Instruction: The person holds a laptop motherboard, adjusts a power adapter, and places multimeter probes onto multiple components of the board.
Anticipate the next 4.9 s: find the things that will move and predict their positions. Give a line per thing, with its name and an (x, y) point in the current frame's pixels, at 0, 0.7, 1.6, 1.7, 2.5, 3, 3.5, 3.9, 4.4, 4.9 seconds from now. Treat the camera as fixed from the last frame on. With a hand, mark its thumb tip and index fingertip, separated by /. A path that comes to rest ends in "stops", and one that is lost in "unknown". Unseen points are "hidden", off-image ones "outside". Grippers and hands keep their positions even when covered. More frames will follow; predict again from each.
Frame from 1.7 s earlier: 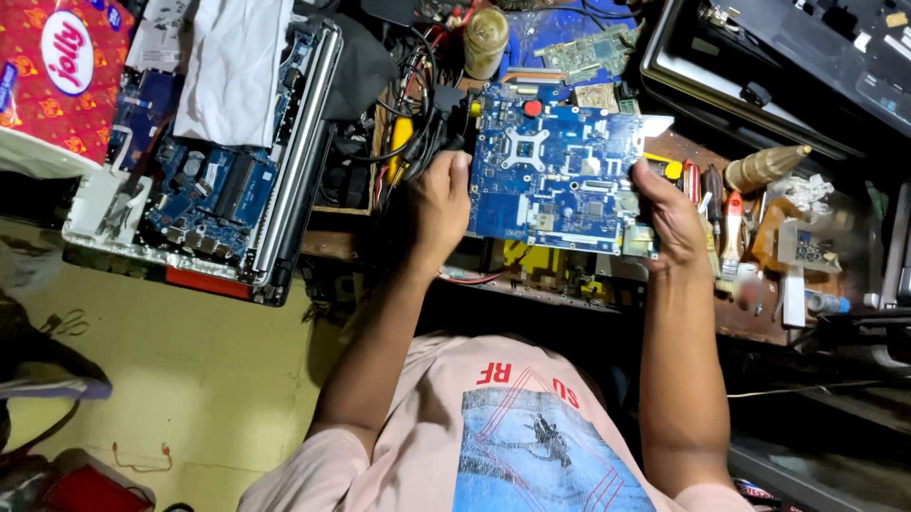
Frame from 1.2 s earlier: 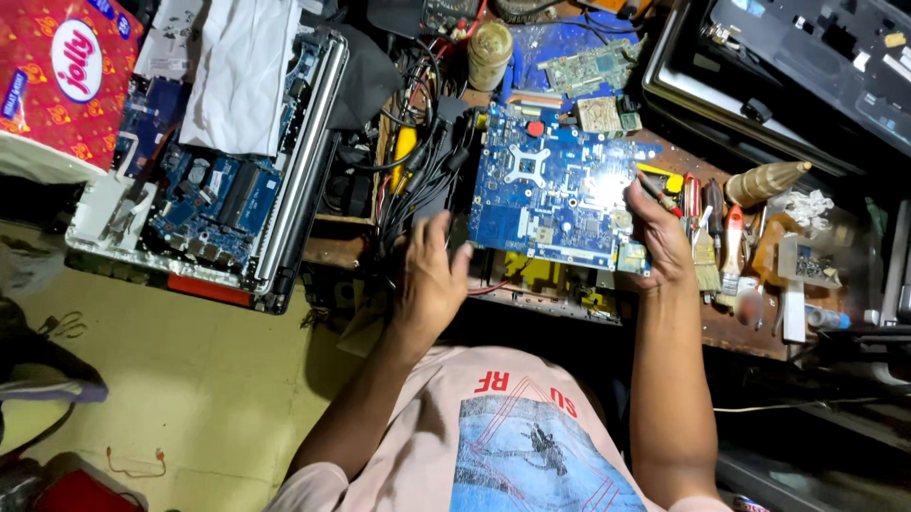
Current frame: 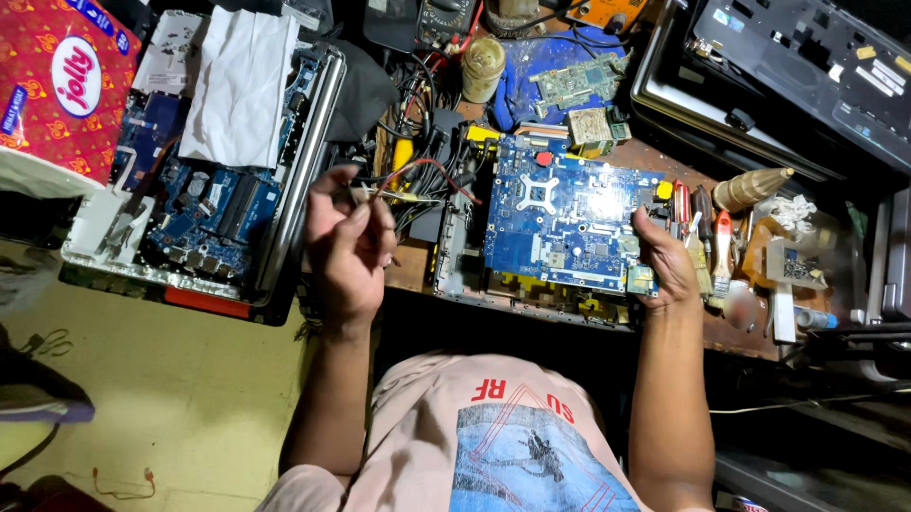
red multimeter probe: (396, 196) (450, 174) hidden hidden (433, 181) (442, 184) (436, 195) (441, 184) (462, 182) (447, 254)
left hand: (365, 208)/(355, 172) (467, 220)/(463, 220) (458, 96)/(474, 80) (444, 85)/(460, 59) (370, 176)/(393, 147) (455, 250)/(495, 247) (489, 360)/(525, 368) (482, 369)/(514, 389) (476, 278)/(446, 204) (386, 185)/(438, 204)
right hand: (637, 212)/(624, 209) (637, 219)/(624, 212) (644, 228)/(632, 218) (640, 229)/(629, 219) (638, 232)/(617, 225) (644, 218)/(655, 208) (465, 221)/(440, 239) (432, 299)/(410, 234) (514, 258)/(488, 238) (469, 302)/(486, 253)

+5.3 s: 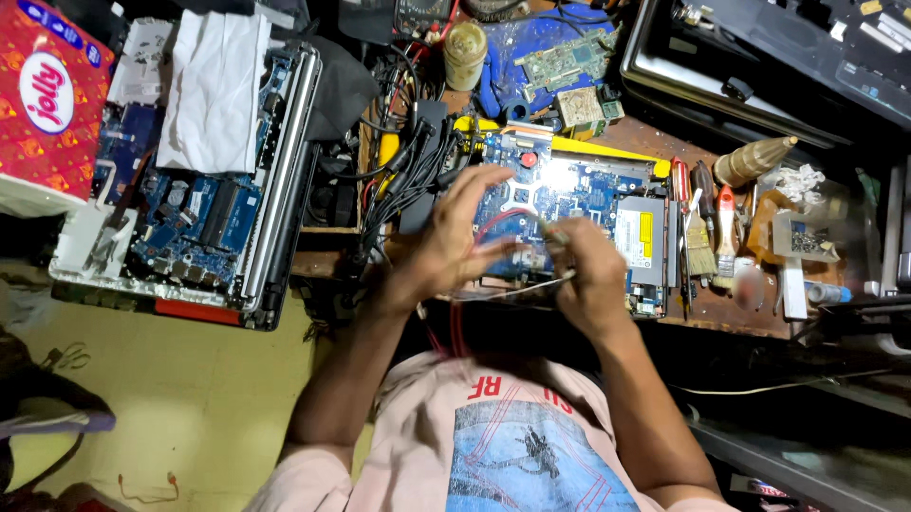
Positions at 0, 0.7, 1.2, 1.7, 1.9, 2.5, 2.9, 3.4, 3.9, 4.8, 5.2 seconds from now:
red multimeter probe: (554, 238) (601, 209) (588, 217) (555, 222) (558, 243) (658, 270) (658, 268) (655, 268) (642, 264) (627, 285) (559, 240)
black multimeter probe: hidden (607, 255) (574, 266) (537, 278) (522, 256) (441, 230) (450, 232) (503, 259) stops
black power adapter plug: (450, 175) (450, 175) (450, 175) (450, 175) (450, 175) (450, 175) (450, 175) (467, 157) (479, 143) hidden hidden
left hand: (514, 235)/(510, 174) (468, 158)/(473, 142) (573, 276)/(581, 260) (544, 305)/(543, 243) (512, 254)/(521, 240) (412, 228)/(430, 228) (430, 233)/(446, 227) (455, 186)/(471, 171) (501, 136)/(491, 137) (486, 136)/(487, 140) (489, 138)/(488, 143)
right hand: (554, 242)/(547, 242) (618, 240)/(606, 238) (556, 236)/(586, 228) (520, 274)/(561, 229) (513, 295)/(560, 228) (651, 228)/(625, 214) (650, 229)/(624, 216) (651, 221)/(643, 211) (642, 227)/(636, 219) (620, 233)/(613, 212) (536, 217)/(542, 216)

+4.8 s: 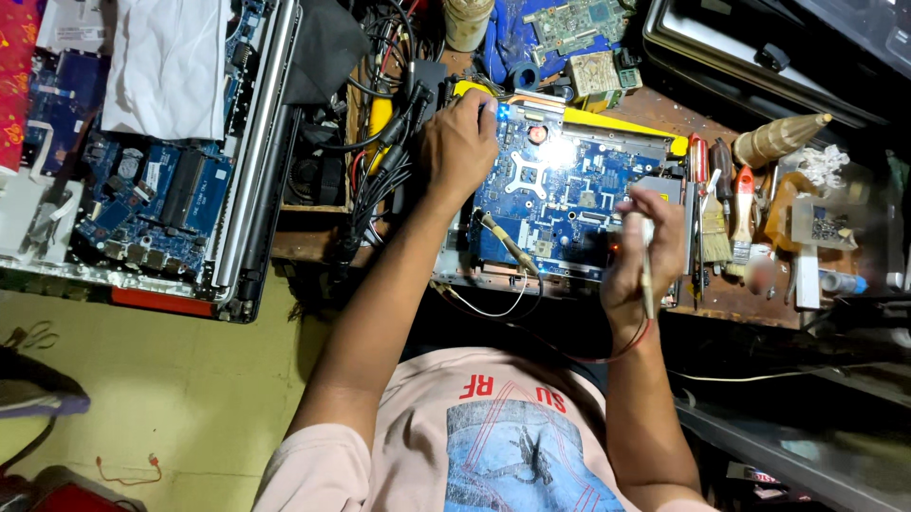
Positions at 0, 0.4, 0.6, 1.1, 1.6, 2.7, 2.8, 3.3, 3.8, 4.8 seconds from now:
red multimeter probe: (646, 276) (570, 223) (573, 222) (572, 221) (572, 218) (573, 220) (572, 220) (573, 220) (567, 232) hidden
right hand: (642, 218)/(634, 194) (545, 197)/(552, 195) (546, 197)/(549, 194) (545, 197)/(548, 191) (543, 197)/(546, 190) (548, 195)/(549, 190) (547, 196)/(549, 191) (545, 196)/(549, 190) (544, 204)/(546, 200) (504, 217)/(527, 217)

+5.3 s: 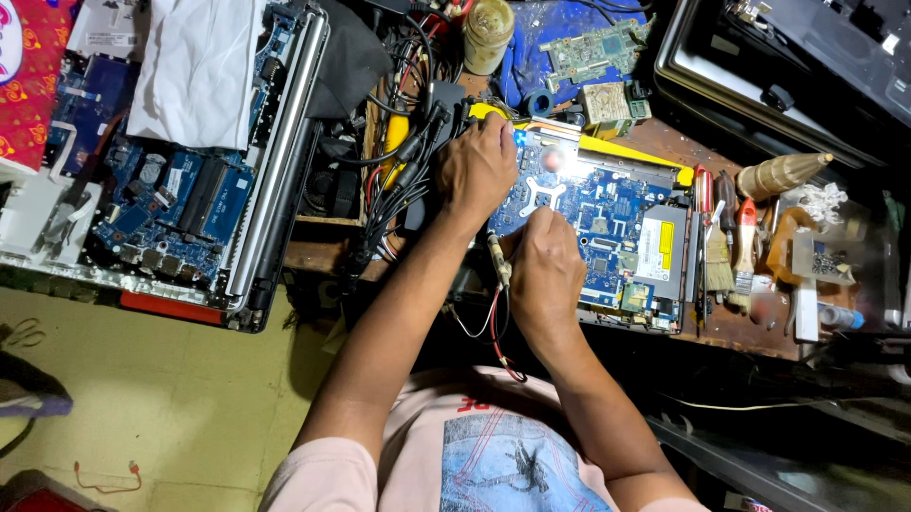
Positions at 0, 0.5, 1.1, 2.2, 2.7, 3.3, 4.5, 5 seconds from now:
red multimeter probe: hidden hidden (630, 246) (601, 239) (679, 268) (647, 252) (639, 242) (635, 242)
right hand: (509, 235)/(528, 240) (514, 240)/(529, 243) (618, 216)/(624, 210) (606, 212)/(608, 218) (648, 228)/(655, 218) (607, 224)/(606, 219) (603, 217)/(604, 215) (601, 218)/(599, 217)

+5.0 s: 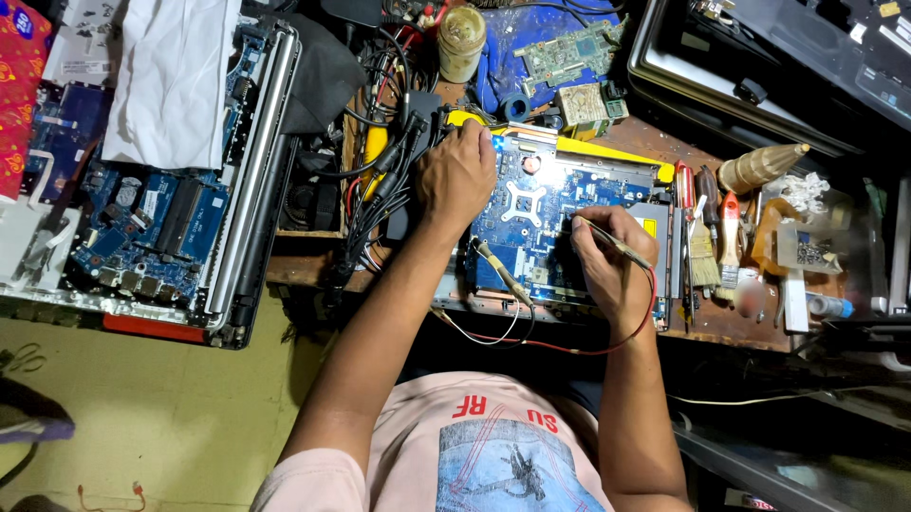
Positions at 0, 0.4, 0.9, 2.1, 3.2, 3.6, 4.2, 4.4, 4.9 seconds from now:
red multimeter probe: (613, 242) (613, 243) (612, 244) (617, 241) (670, 309) (662, 308) (684, 316) (681, 322) (665, 325)
left hand: (487, 136)/(481, 143) (554, 200)/(488, 132) (549, 204)/(486, 133) (548, 201)/(479, 125) (548, 197)/(480, 129) (547, 197)/(480, 129) (547, 195)/(481, 132) (549, 193)/(483, 130) (552, 201)/(487, 132)
right hand: (578, 219)/(577, 219) (578, 220)/(579, 219) (578, 220)/(577, 219) (582, 219)/(580, 221) (644, 275)/(646, 267) (635, 276)/(636, 267) (660, 281)/(659, 273) (656, 288)/(656, 282) (632, 290)/(629, 289)

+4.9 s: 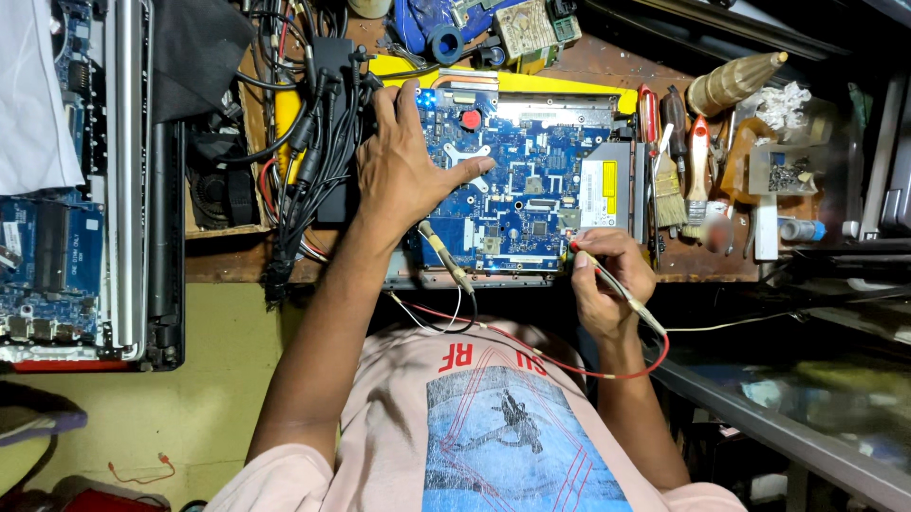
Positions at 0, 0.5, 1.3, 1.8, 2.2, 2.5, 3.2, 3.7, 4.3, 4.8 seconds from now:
red multimeter probe: (619, 287) (608, 281) (607, 280) (606, 278) (605, 281) (606, 280) (613, 281) (627, 287) (547, 268) (513, 267)
left hand: (493, 158)/(410, 81) (493, 157)/(410, 83) (492, 157)/(409, 82) (491, 157)/(411, 82) (490, 157)/(410, 82) (490, 157)/(409, 81) (492, 156)/(412, 80) (490, 158)/(411, 80) (482, 152)/(411, 80) (413, 145)/(417, 118)
right hand: (584, 252)/(582, 250) (576, 245)/(578, 246) (575, 245)/(576, 245) (576, 244)/(575, 244) (575, 243)/(573, 245) (575, 244)/(574, 244) (584, 246)/(583, 244) (600, 248)/(604, 243) (508, 233)/(515, 229) (476, 238)/(480, 232)

